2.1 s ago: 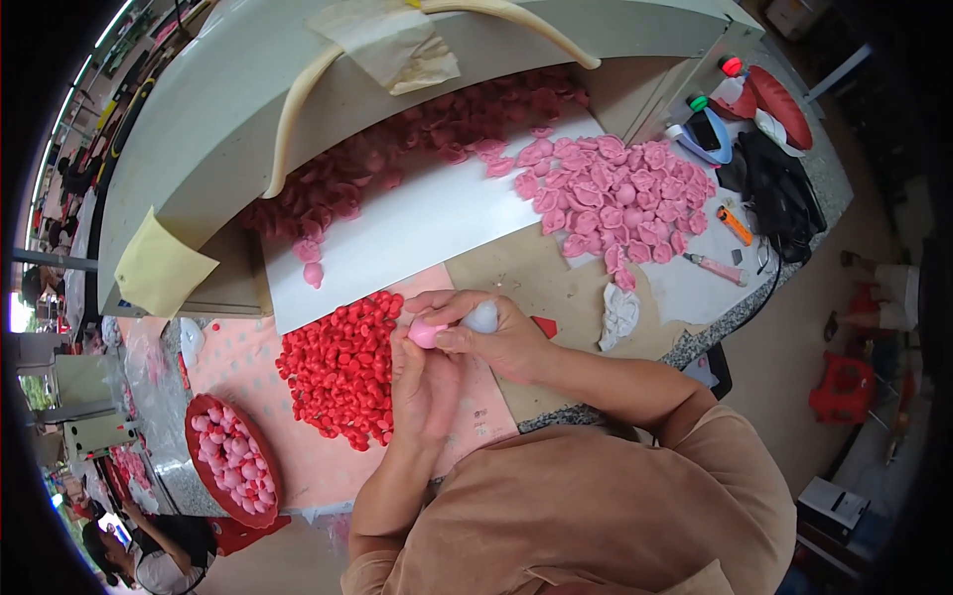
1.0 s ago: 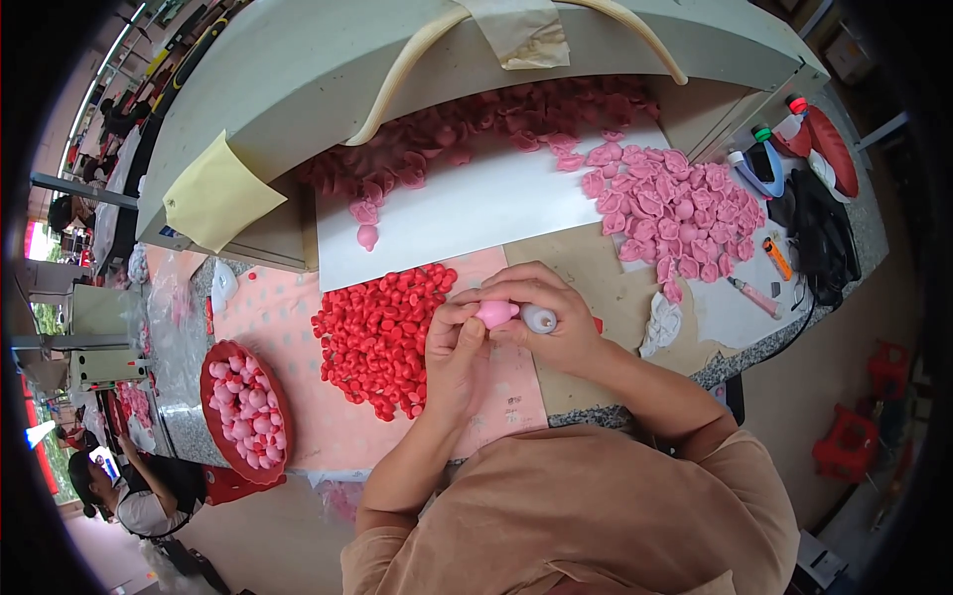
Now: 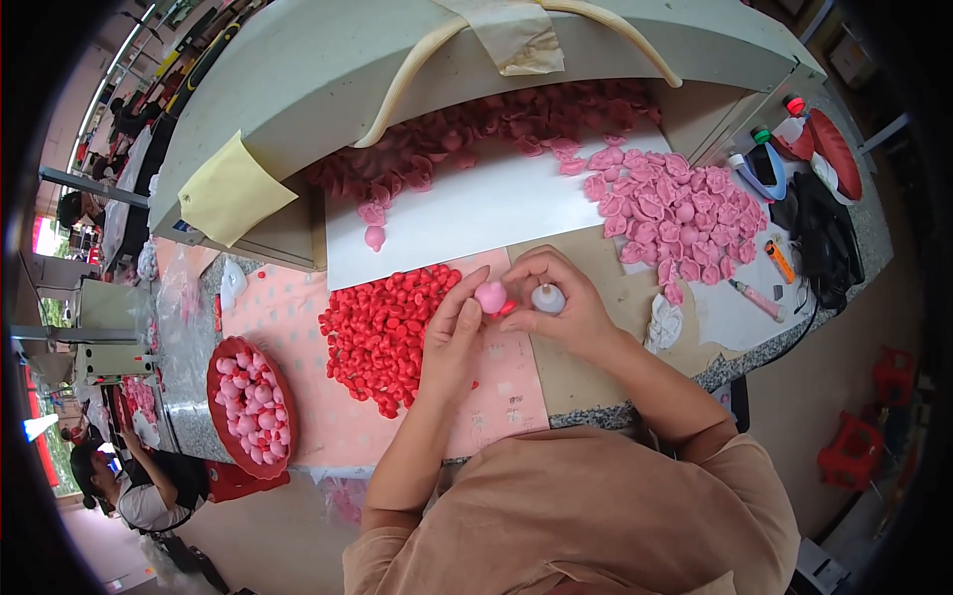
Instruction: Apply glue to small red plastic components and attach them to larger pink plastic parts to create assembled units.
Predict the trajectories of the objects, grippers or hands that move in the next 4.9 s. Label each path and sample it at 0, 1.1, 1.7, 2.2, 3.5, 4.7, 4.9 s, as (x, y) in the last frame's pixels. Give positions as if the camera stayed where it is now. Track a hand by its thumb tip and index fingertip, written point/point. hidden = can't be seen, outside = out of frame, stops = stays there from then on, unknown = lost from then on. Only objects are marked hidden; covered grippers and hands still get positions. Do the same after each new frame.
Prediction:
small translucent glue bottle: (548, 299) (553, 284) (556, 282) (557, 284) (553, 295) (568, 289) (569, 290)
left hand: (478, 303)/(483, 282) (483, 306)/(495, 291) (487, 311)/(494, 293) (489, 306)/(486, 276) (505, 319)/(499, 285) (248, 412)/(231, 411) (249, 404)/(230, 402)
right hand: (507, 326)/(511, 283) (518, 300)/(502, 281) (519, 305)/(506, 288) (519, 306)/(504, 278) (518, 317)/(512, 281) (566, 256)/(535, 241) (568, 257)/(535, 243)

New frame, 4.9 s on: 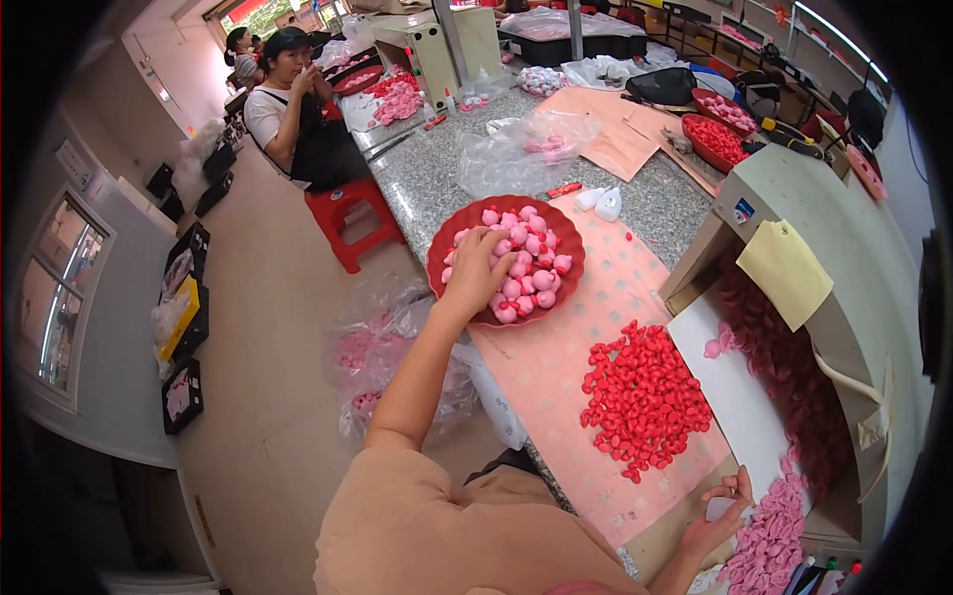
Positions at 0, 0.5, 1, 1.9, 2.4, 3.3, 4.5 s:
small translucent glue bottle: (719, 509) (716, 510) (701, 502) (688, 499) (690, 502) (691, 498) (678, 488)
left hand: (512, 256)/(504, 233) (511, 266)/(500, 231) (512, 278)/(495, 237) (634, 318)/(641, 308) (720, 409)/(724, 400) (716, 392)/(726, 383) (763, 441)/(778, 429)
right hand: (746, 498)/(741, 470) (743, 504)/(738, 470) (706, 487)/(711, 459) (684, 482)/(687, 464) (689, 487)/(690, 467) (686, 486)/(688, 466) (662, 479)/(680, 463)

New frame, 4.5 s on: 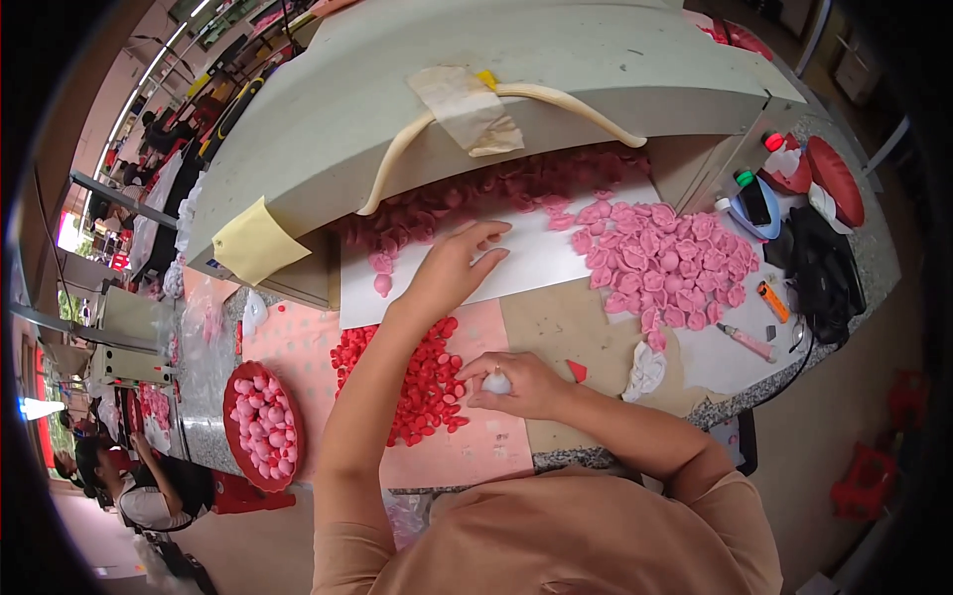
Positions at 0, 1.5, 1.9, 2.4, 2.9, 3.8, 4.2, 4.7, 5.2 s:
small translucent glue bottle: (496, 382) (487, 343) (520, 309) (521, 329) (512, 344) (524, 331) (521, 330) (518, 336) (512, 345)
pink plastic half shell: hidden (384, 322) (412, 324) (456, 346) (467, 345) (452, 332) (464, 335) stops
small red plastic piece: hidden hidden (485, 313) (490, 330) (480, 336) (487, 335) (485, 332) (483, 337) (482, 342)
left hand: (502, 258)/(502, 230) (360, 306)/(372, 282) (406, 325)/(414, 307) (473, 340)/(476, 334) (469, 344)/(469, 338) (452, 336)/(449, 306) (468, 342)/(459, 308) (464, 339)/(464, 334) (465, 344)/(460, 345)
right hand: (473, 399)/(466, 373) (475, 350)/(469, 336) (487, 324)/(484, 307) (491, 348)/(485, 326) (479, 349)/(473, 322) (490, 340)/(483, 320) (487, 337)/(484, 319) (485, 344)/(481, 326) (480, 354)/(475, 337)

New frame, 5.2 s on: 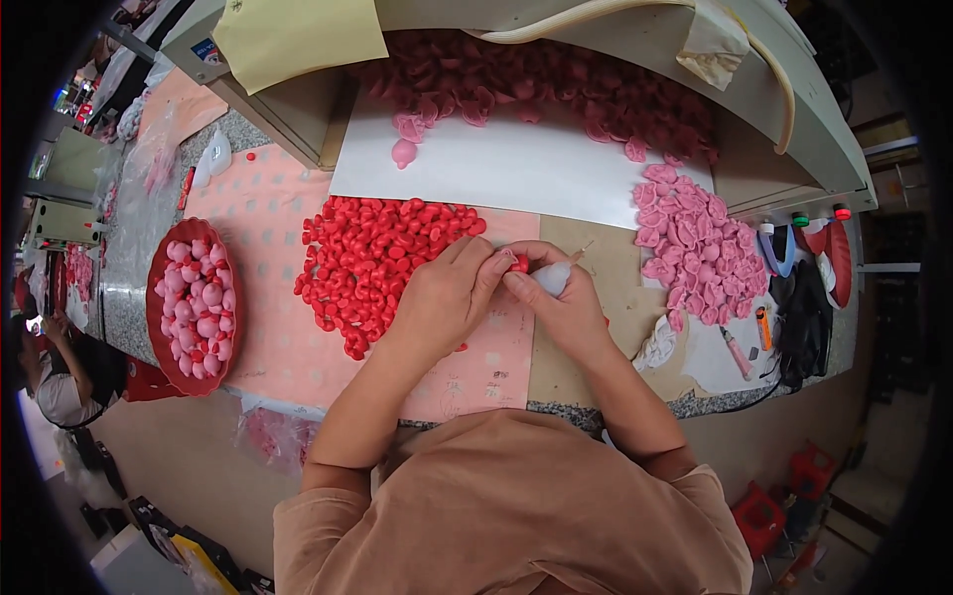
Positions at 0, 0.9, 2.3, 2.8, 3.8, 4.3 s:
small translucent glue bottle: (551, 278) (537, 270) (543, 303) (566, 291) (609, 244) (622, 254)
pink plastic half shell: (508, 257) hidden (528, 265) (485, 226) (521, 230) (520, 253)
small red plastic piece: (520, 265) (508, 266) hidden (486, 244) (518, 241) (508, 258)
left hand: (506, 261)/(491, 259) (499, 266)/(485, 267) (538, 298)/(541, 232) (455, 224)/(480, 196) (498, 229)/(522, 207) (488, 251)/(518, 237)
right hand: (511, 277)/(506, 255) (506, 277)/(499, 262) (550, 254)/(517, 255) (564, 260)/(550, 265) (634, 241)/(598, 225) (624, 252)/(617, 256)

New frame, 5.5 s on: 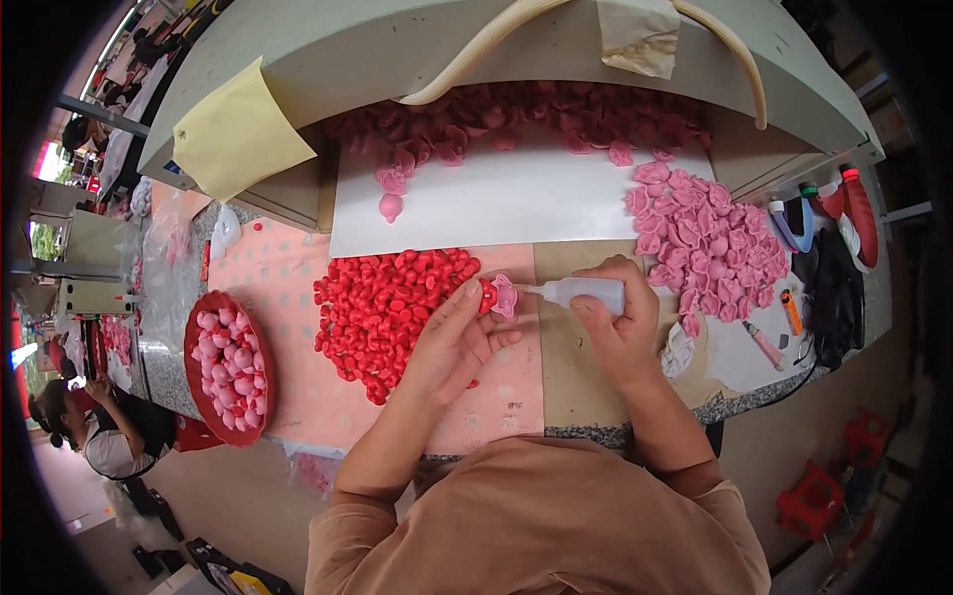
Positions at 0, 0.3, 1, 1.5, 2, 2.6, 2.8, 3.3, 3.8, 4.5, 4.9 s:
pink plastic half shell: (503, 296) (504, 296) (505, 298) (503, 298) (503, 297) (501, 296) (501, 295) (499, 293) (491, 284) (489, 274) (487, 271)
right hand: (572, 299)/(586, 281) (570, 300)/(583, 282) (565, 302)/(580, 283) (559, 307)/(576, 282) (560, 306)/(579, 281) (557, 306)/(576, 281) (556, 306)/(576, 281) (550, 315)/(576, 287) unknown

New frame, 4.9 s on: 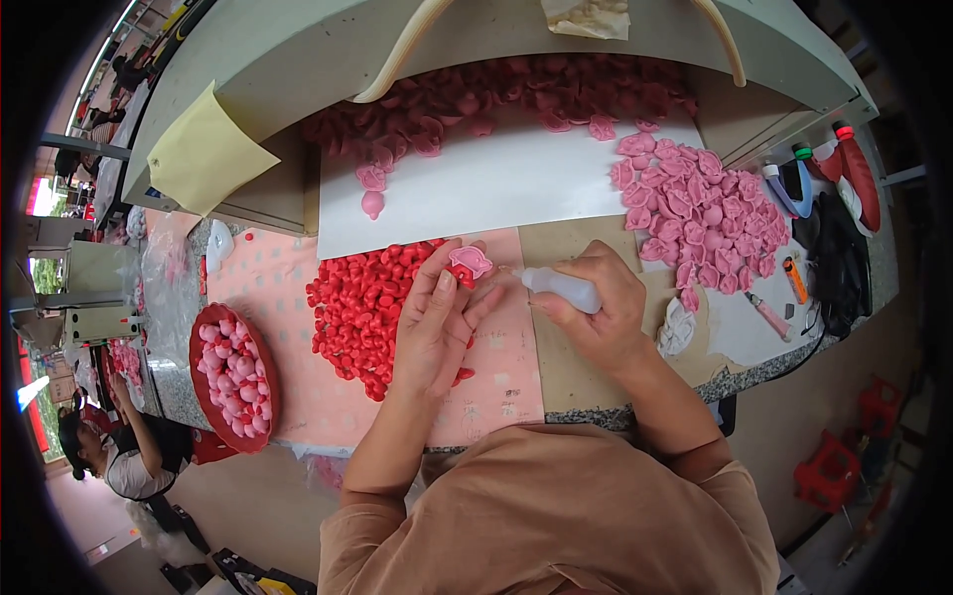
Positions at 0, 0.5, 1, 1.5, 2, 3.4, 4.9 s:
small translucent glue bottle: (563, 287) (562, 289) (561, 289) (559, 291) (557, 291) (727, 254) (619, 270)
right hand: (531, 302)/(557, 271) (532, 304)/(559, 273) (529, 307)/(557, 276) (526, 309)/(555, 276) (527, 311)/(553, 275) (688, 240)/(710, 228) (588, 290)/(602, 271)

